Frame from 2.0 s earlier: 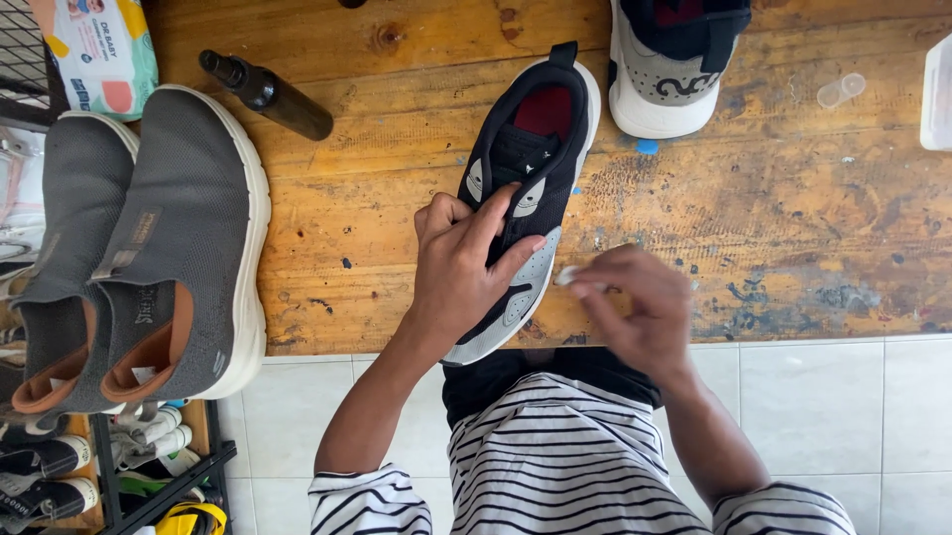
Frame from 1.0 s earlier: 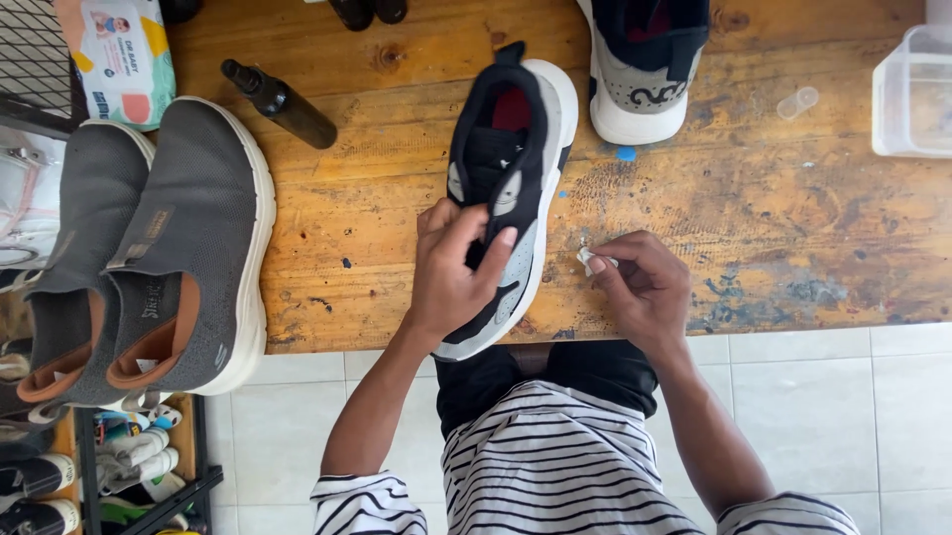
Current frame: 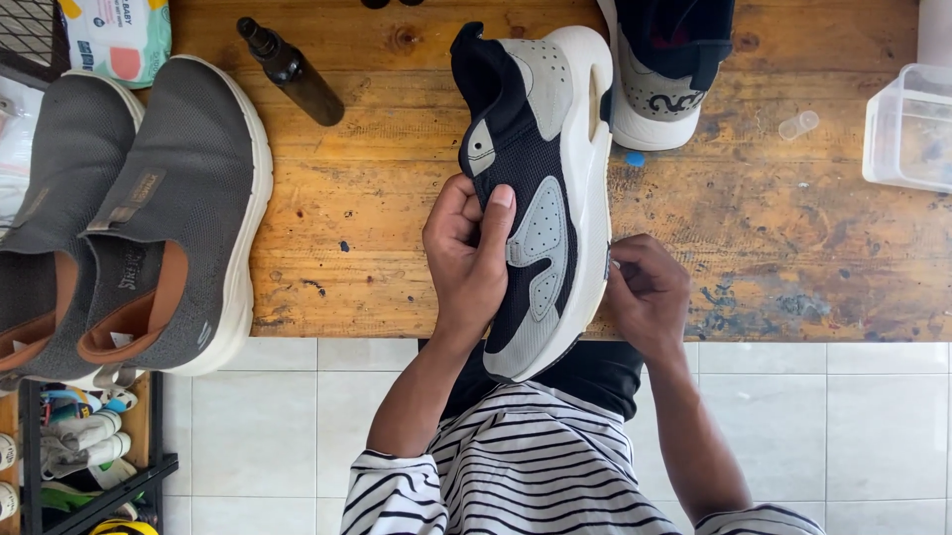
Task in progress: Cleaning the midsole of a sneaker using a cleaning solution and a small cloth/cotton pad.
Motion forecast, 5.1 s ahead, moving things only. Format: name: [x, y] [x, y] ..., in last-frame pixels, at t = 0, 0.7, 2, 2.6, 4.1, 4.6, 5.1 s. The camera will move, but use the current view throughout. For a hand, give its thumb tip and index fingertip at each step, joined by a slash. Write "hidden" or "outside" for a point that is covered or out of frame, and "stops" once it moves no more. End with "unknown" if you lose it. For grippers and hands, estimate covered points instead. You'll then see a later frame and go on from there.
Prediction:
black and grey sneaker: [541, 201] [493, 93] [499, 101] stops
dark spray bottle: [296, 76] [296, 76] [305, 108] [599, 371] [671, 361] [676, 364] [677, 366]
small white cotton wad: [599, 261] [587, 257] [575, 264] [655, 355] [704, 353] stops
left hand: [503, 191]/[504, 203] [522, 84]/[511, 72] [306, 87]/[278, 66] [616, 350]/[619, 388] [709, 352]/[689, 349] [714, 360]/[686, 349] [714, 366]/[683, 351]
right hand: [601, 258]/[596, 253] [595, 257]/[592, 256] [580, 261]/[576, 257] [673, 366]/[654, 340] [712, 369]/[720, 363] stops

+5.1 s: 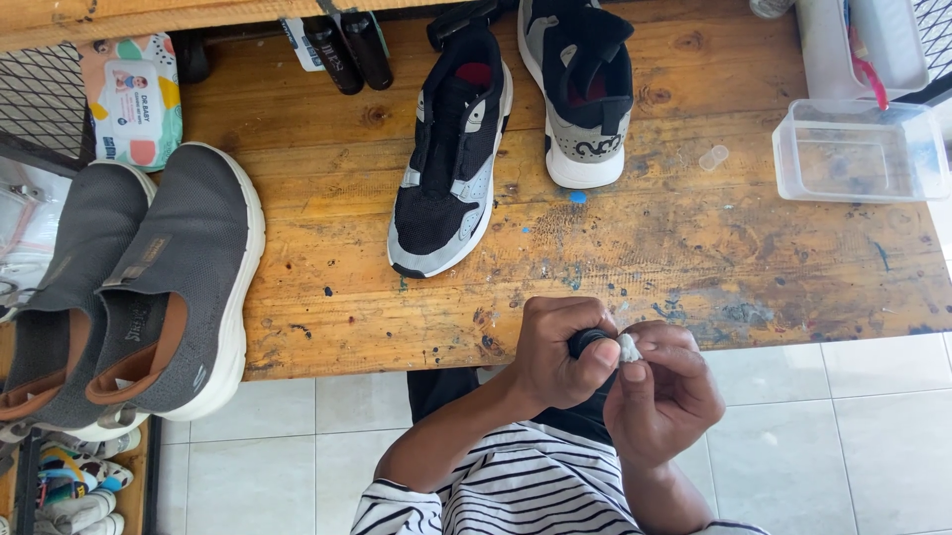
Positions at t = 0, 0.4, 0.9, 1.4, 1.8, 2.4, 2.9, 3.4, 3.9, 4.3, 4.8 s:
black and grey sneaker: [449, 158] [449, 158] [449, 158] [449, 158] [449, 158] [449, 158] [449, 158] [462, 236] [470, 246] stops
dark spray bottle: [589, 349] [570, 341] [270, 230] [248, 163] [249, 166] stops
small white cotton wad: [629, 348] [609, 348] [598, 280] [593, 283] [591, 283] [593, 288] [586, 296] [582, 331] [539, 360] [529, 382] [545, 365]
left hand: [614, 344]/[610, 345] [592, 340]/[595, 343] [284, 193]/[280, 217] [251, 128]/[254, 139] [283, 155]/[261, 148] [338, 249]/[241, 227] [420, 256]/[432, 231] [531, 363]/[490, 350] [528, 372]/[493, 367] [514, 366]/[508, 363] [517, 360]/[507, 371]
right hand: [634, 360]/[641, 354] [623, 357]/[627, 350] [604, 283]/[607, 278] [598, 284]/[603, 278] [597, 284]/[600, 279] [598, 289]/[602, 283] [592, 299]/[595, 289] [578, 336]/[587, 322] [546, 370]/[553, 357] [555, 370]/[544, 380] [544, 366]/[549, 364]

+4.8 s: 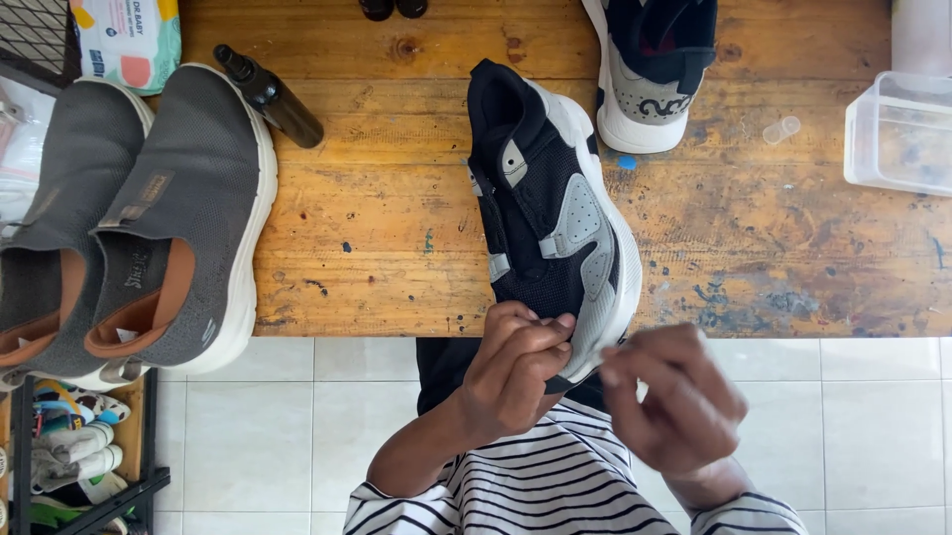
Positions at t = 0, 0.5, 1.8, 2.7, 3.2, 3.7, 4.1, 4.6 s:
small white cotton wad: [608, 354] [587, 377] [581, 385] [609, 336] [611, 334] [593, 355] [595, 357] [567, 383]
left hand: [573, 344]/[562, 356] [575, 352]/[555, 363] [572, 353]/[547, 363] [597, 363]/[546, 360] [601, 363]/[547, 364] [578, 361]/[543, 360] [573, 351]/[548, 361] [565, 350]/[554, 365]
right hand: [607, 355]/[614, 353] [593, 380]/[603, 376] [595, 372]/[597, 372] [608, 343]/[613, 336] [628, 328]/[616, 336] [620, 341]/[602, 350] [629, 342]/[605, 355] [602, 390]/[573, 386]

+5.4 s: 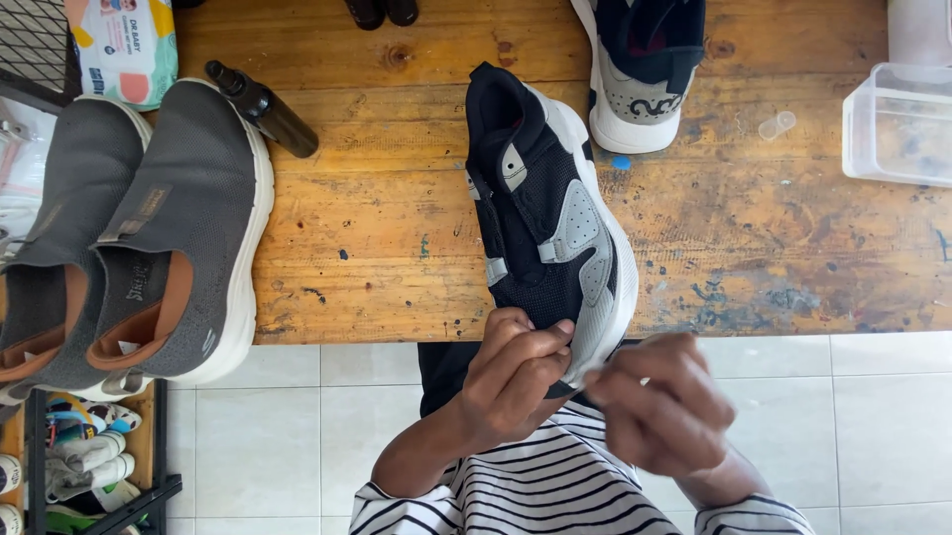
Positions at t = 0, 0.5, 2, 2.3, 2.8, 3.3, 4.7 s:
black and grey sneaker: [547, 223] [547, 223] [531, 225] [531, 221] [531, 225] [532, 225] [496, 236]
small white cotton wad: [583, 380] [599, 361] [601, 321] [561, 379] [595, 335] [581, 351] [586, 311]
left hand: [577, 358]/[564, 360] [586, 360]/[561, 363] [586, 370]/[530, 364] [559, 364]/[528, 363] [585, 364]/[535, 362] [576, 359]/[530, 366] [498, 386]/[443, 379]
right hand: [624, 369]/[601, 381] [620, 351]/[614, 357] [623, 311]/[606, 331] [589, 366]/[573, 379] [599, 334]/[596, 333] [593, 347]/[592, 355] [597, 314]/[592, 307]

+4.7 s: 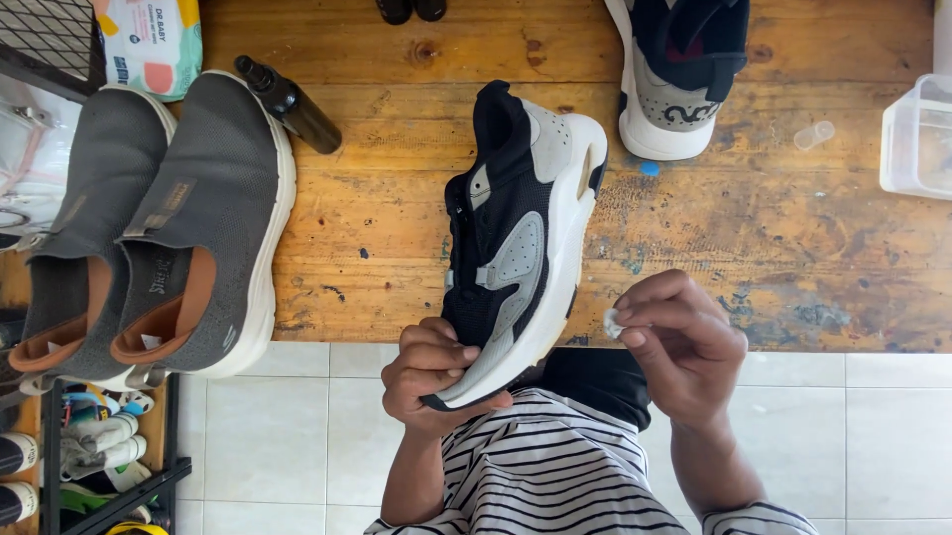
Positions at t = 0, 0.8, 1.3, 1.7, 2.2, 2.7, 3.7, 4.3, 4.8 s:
small white cotton wad: [613, 322] [558, 323] hidden hidden hidden hidden [591, 325] [595, 298] hidden
left hand: [518, 393]/[462, 385] [490, 364]/[502, 339] [509, 361]/[524, 350] [522, 362]/[529, 354] [514, 361]/[535, 356] [513, 362]/[528, 351] [559, 382]/[540, 352] [552, 372]/[539, 352] [545, 368]/[535, 352]
right hand: [625, 326]/[619, 318] [565, 333]/[563, 322] [572, 360]/[564, 360] [553, 385]/[547, 372] [572, 361]/[562, 358] [580, 340]/[570, 345] [597, 328]/[595, 328] [598, 302]/[596, 292] [589, 351]/[578, 346]

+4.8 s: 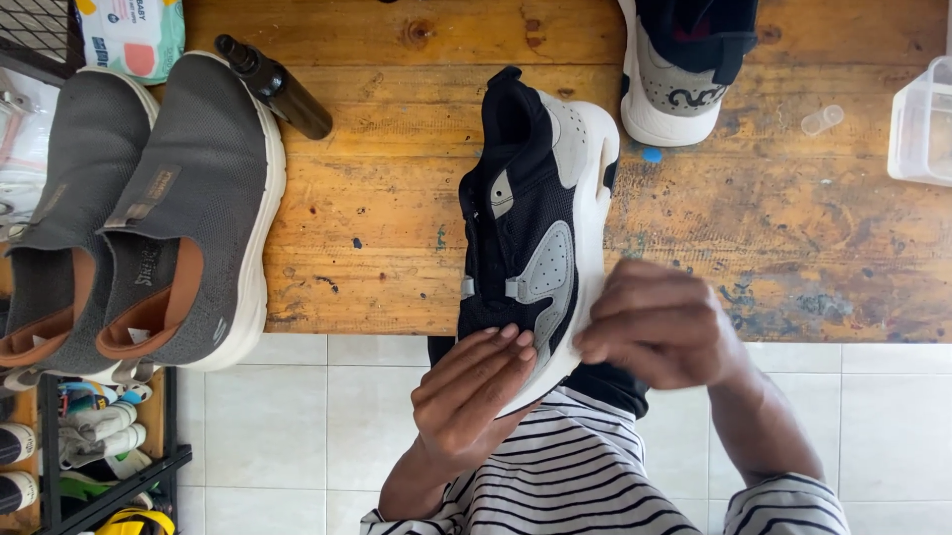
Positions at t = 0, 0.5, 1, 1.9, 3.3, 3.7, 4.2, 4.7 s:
black and grey sneaker: [535, 235] [537, 235] [538, 234] [540, 240] [665, 248] [689, 252] [669, 234] [542, 170]
small white cotton wad: hidden hidden hidden hidden [702, 416] [715, 432] [700, 419] [628, 300]
left hand: [544, 370]/[533, 354] [549, 383]/[536, 354] [554, 383]/[534, 354] [552, 386]/[535, 357] [580, 460]/[589, 468] [574, 459]/[584, 472] [572, 452]/[577, 461] [538, 362]/[545, 360]
right hand: [588, 355]/[578, 348] [595, 344]/[586, 346] [602, 311]/[591, 302] [601, 317]/[592, 310] [730, 423]/[707, 410] [743, 440]/[721, 430] [727, 425]/[705, 417] [643, 295]/[625, 288]

